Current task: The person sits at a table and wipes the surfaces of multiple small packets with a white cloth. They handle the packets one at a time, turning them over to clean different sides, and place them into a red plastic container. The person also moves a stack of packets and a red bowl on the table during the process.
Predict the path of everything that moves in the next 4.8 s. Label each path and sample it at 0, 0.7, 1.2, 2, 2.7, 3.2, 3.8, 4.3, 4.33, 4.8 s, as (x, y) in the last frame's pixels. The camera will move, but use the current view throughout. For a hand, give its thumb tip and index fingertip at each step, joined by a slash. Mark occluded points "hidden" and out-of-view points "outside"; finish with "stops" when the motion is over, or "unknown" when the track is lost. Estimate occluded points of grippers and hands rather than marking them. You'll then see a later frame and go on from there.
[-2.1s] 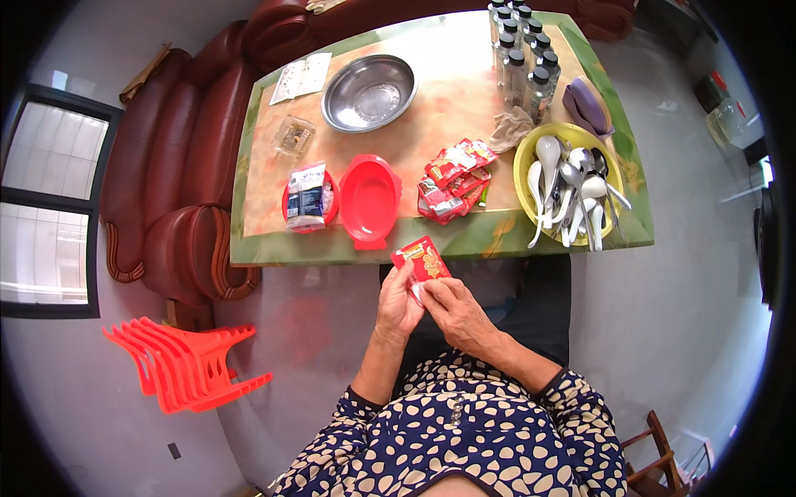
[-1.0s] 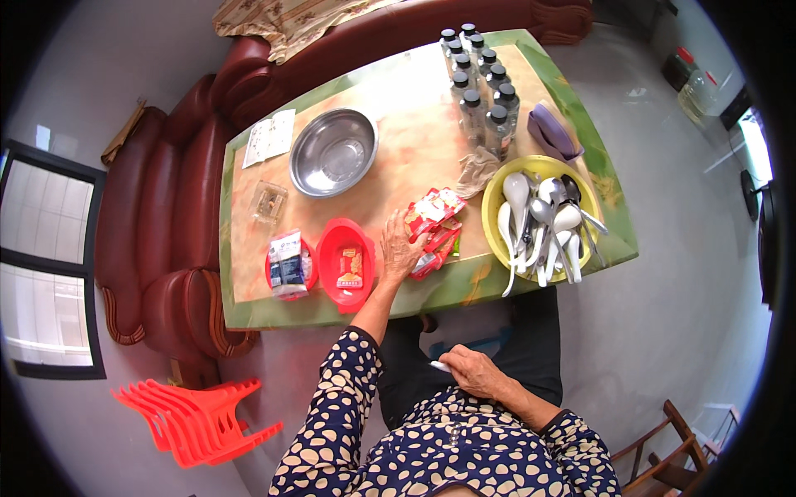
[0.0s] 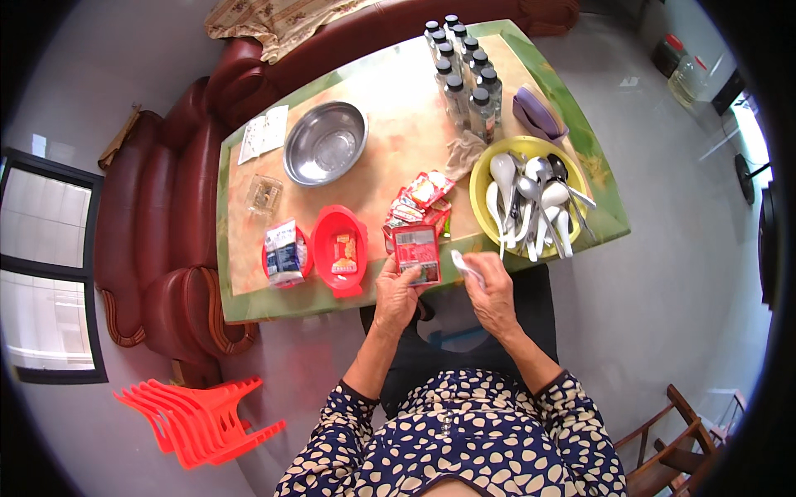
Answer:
red seasoning packet: (417, 255) (440, 283) (428, 284) (425, 289) (430, 296) (426, 296) (421, 292) (427, 291) (429, 291) (435, 294)
small white cloth: (464, 265) (414, 286) (436, 289) (431, 312) (454, 311) (454, 314) (441, 312) (424, 296) (419, 300) (419, 307)
left hand: (417, 265)/(411, 247) (444, 311)/(433, 277) (427, 303)/(422, 271) (416, 299)/(425, 281) (417, 300)/(432, 281) (416, 302)/(425, 285) (413, 300)/(421, 278) (400, 299)/(426, 282) (396, 298)/(426, 281) (401, 303)/(431, 285)
right hand: (468, 277)/(464, 261) (431, 304)/(419, 281) (447, 308)/(439, 281) (446, 331)/(430, 311) (465, 331)/(455, 308) (461, 340)/(455, 312) (445, 339)/(440, 316) (433, 320)/(427, 297) (430, 326)/(423, 304) (433, 329)/(424, 310)

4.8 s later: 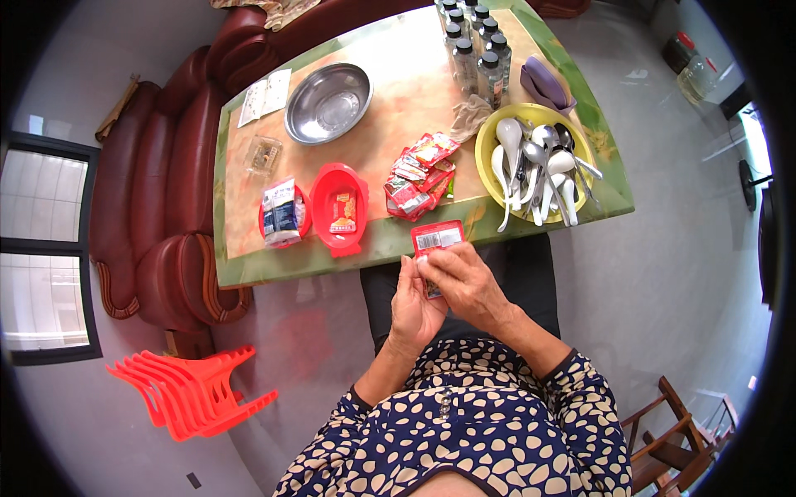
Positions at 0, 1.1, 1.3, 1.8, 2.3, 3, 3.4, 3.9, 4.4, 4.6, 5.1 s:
red seasoning packet: (438, 251) (413, 250) (412, 254) (424, 268) (425, 278) (423, 267) (417, 266) (430, 267) (431, 271) (421, 277) (415, 260)
small white cloth: (422, 262) (421, 272) (421, 274) (429, 230) (411, 230) (439, 264) (433, 257) (412, 263) (410, 264) (417, 249) (445, 277)
left hand: (403, 260)/(434, 242) (401, 263)/(414, 240) (392, 259)/(415, 238) (400, 259)/(425, 240) (396, 256)/(431, 237) (404, 258)/(425, 242) (401, 258)/(419, 242) (394, 257)/(434, 242) (383, 256)/(433, 239) (404, 258)/(424, 234) (401, 257)/(412, 236)
right hand: (436, 287)/(427, 265) (420, 286)/(413, 263) (437, 281)/(422, 254) (439, 263)/(432, 237) (427, 260)/(418, 238) (443, 274)/(442, 263) (443, 292)/(435, 259) (426, 279)/(419, 262) (422, 283)/(413, 267) (429, 271)/(422, 250) (453, 302)/(446, 281)

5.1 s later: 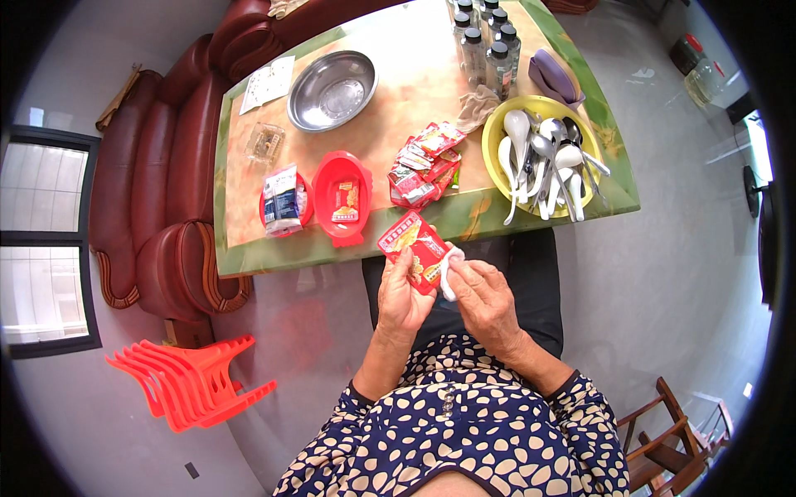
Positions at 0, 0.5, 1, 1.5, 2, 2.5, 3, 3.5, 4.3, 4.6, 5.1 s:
red seasoning packet: (419, 251) (418, 248) (422, 252) (418, 258) (425, 286) (421, 256) (393, 251) (335, 202) (345, 199) stops
red seasoning packet: hidden hidden hidden hidden hidden hidden hidden hidden (430, 149) (424, 143) (447, 213)
small white cloth: (449, 270) (426, 282) (416, 286) (449, 265) (415, 253) (402, 265) (415, 270) (422, 288) (457, 277) (461, 277) (462, 216)
left hand: (405, 248)/(416, 226) (399, 245)/(421, 222) (380, 244)/(434, 227) (418, 257)/(430, 234) (395, 255)/(435, 238) (383, 257)/(421, 239) (392, 249)/(396, 235) (334, 206)/(325, 201) (451, 156)/(436, 135) (418, 139)/(416, 136) (422, 217)/(439, 204)
right hand: (457, 295)/(451, 273) (444, 299)/(433, 280) (438, 302)/(422, 284) (465, 288)/(452, 268) (433, 279)/(417, 258) (418, 290)/(403, 270) (430, 293)/(417, 272) (439, 305)/(423, 289) (468, 297)/(458, 280) (472, 295)/(462, 278) (470, 244)/(464, 215)

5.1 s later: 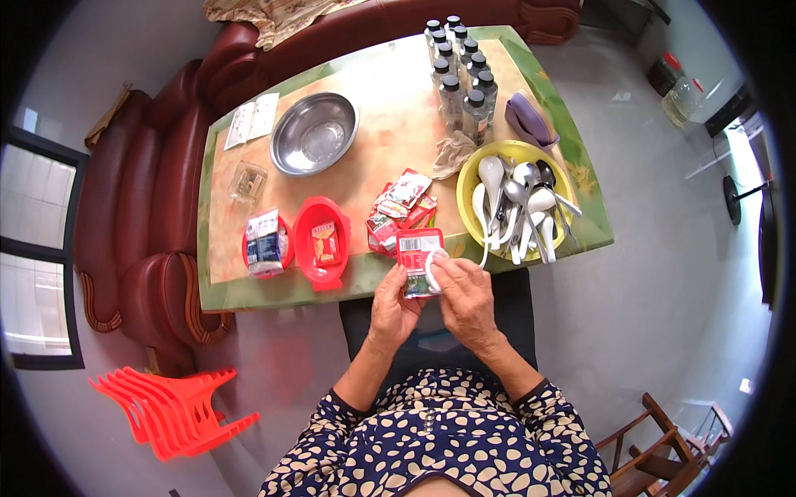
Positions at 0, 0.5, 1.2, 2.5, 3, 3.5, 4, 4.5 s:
red seasoning packet: (420, 262) (415, 286) (414, 298) (416, 283) (421, 289) (403, 292) (408, 291) (411, 290)
small white cloth: (434, 267) (419, 281) (430, 277) (397, 314) (404, 296) (424, 298) (407, 330) (395, 331)
left hand: (397, 268)/(413, 254) (406, 302)/(413, 279) (411, 322)/(414, 288) (377, 296)/(416, 281) (385, 299)/(415, 281) (388, 304)/(396, 277) (386, 303)/(408, 280) (370, 300)/(415, 287)
right hand: (442, 293)/(436, 267) (431, 308)/(419, 283) (437, 304)/(429, 276) (412, 336)/(398, 318) (421, 319)/(407, 299) (441, 318)/(427, 299) (425, 344)/(412, 331) (410, 345)/(396, 331)

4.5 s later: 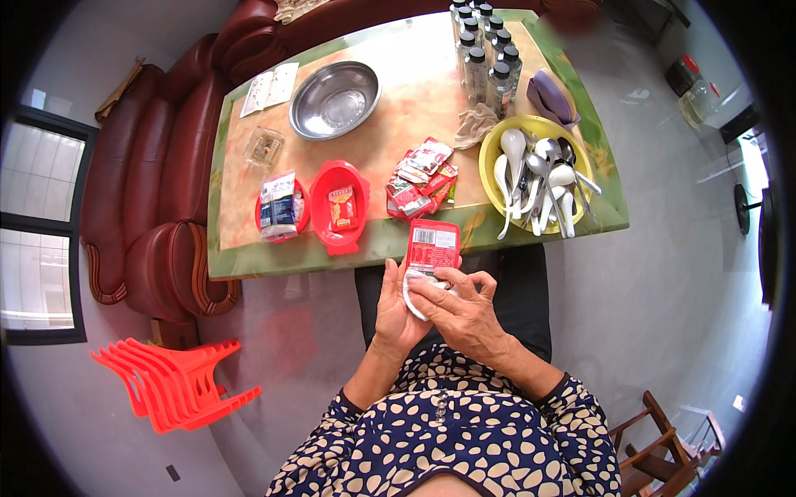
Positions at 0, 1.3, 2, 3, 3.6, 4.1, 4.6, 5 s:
red seasoning packet: (433, 252) (435, 265) (435, 283) (427, 266) (434, 279) (428, 262) (420, 261) (423, 272)
small white cloth: (415, 293) (428, 308) (444, 252) (442, 296) (440, 247) (431, 292) (444, 282) (446, 266)
left hand: (391, 260)/(437, 250) (425, 265)/(440, 245) (440, 285)/(438, 246) (429, 278)/(423, 238) (398, 260)/(442, 243) (408, 258)/(426, 241) (408, 255)/(412, 237) (416, 265)/(416, 241)
right hand: (430, 309)/(416, 293) (442, 318)/(433, 298) (443, 279)/(434, 251) (455, 311)/(440, 288) (441, 280)/(432, 250) (441, 310)/(424, 292) (448, 308)/(436, 286) (450, 298)/(440, 271)

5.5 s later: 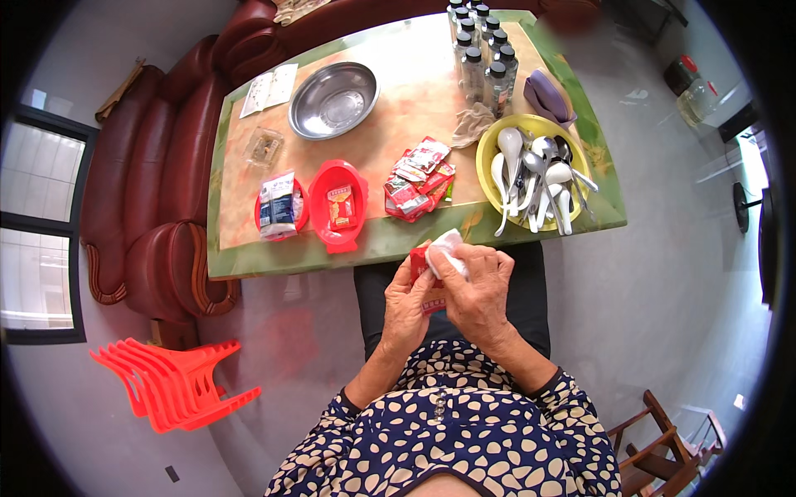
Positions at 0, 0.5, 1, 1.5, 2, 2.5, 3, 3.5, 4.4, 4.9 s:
red seasoning packet: (428, 276) (426, 274) (417, 266) (419, 280) (411, 268) (414, 266) (415, 270) (338, 224) (338, 206) (338, 206)
red seasoning packet: (404, 199) (404, 199) (404, 199) (404, 199) (404, 199) (404, 199) (404, 199) (404, 199) (402, 195) (425, 241)
small white cloth: (445, 251) (456, 263) (439, 278) (417, 248) (439, 311) (432, 267) (420, 260) (426, 302) (440, 298) (451, 246)
left hand: (428, 270)/(428, 244) (414, 268)/(412, 239) (411, 263)/(412, 234) (396, 261)/(420, 244) (398, 258)/(403, 238) (406, 258)/(407, 235) (399, 258)/(410, 242) (336, 220)/(318, 212) (409, 201)/(390, 199) (429, 251)/(423, 225)
right hand: (442, 282)/(432, 254) (459, 283)/(454, 254) (447, 304)/(434, 278) (421, 279)/(411, 251) (452, 321)/(435, 309) (436, 292)/(426, 269) (431, 282)/(412, 262) (439, 315)/(425, 306) (451, 312)/(440, 300) (458, 273)/(450, 247)

